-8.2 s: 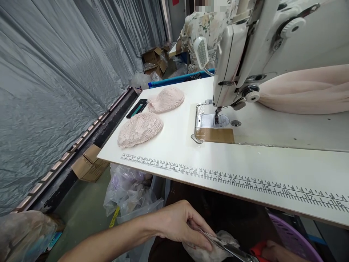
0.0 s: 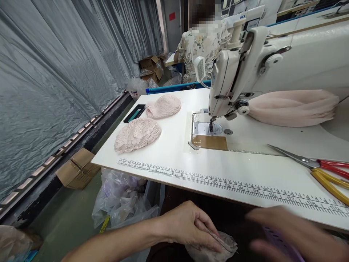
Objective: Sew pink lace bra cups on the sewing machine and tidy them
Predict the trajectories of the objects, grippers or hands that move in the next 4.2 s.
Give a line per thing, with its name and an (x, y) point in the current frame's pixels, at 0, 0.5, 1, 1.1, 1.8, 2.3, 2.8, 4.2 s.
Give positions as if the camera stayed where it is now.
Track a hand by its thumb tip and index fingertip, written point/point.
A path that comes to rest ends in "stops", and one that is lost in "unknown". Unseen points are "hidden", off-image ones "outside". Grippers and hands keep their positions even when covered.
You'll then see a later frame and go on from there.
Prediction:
pink lace bra cup with mesh lining: (214, 247) (208, 248) (210, 248) (210, 249) (209, 240) (211, 247) (217, 248) (149, 118)
left hand: (232, 258)/(221, 246) outside/(215, 246) outside/(202, 252) outside/(204, 255) outside/(204, 252) (202, 253)/(205, 247) outside/(214, 250) (129, 123)/(141, 118)

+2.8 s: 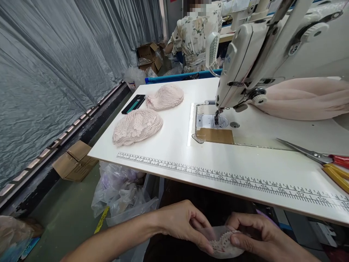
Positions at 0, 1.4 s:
pink lace bra cup with mesh lining: (222, 243) (151, 106)
left hand: outside/(218, 243) (129, 112)/(141, 107)
right hand: (225, 234)/(232, 246) (151, 71)/(161, 86)

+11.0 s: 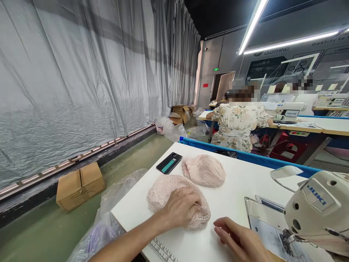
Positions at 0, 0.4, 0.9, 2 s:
left hand: (199, 207)/(202, 209) (194, 197)/(198, 200) (190, 195)/(192, 198) (264, 260)/outside
right hand: (214, 221)/(214, 231) (203, 204)/(207, 216) (196, 203)/(205, 211) unknown

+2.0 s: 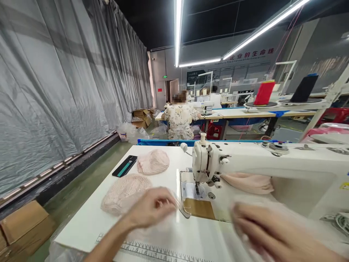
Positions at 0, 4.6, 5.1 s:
pink lace piece: (158, 228) (179, 196) (179, 196)
sheer pink mesh piece: hidden (238, 179) (268, 192)

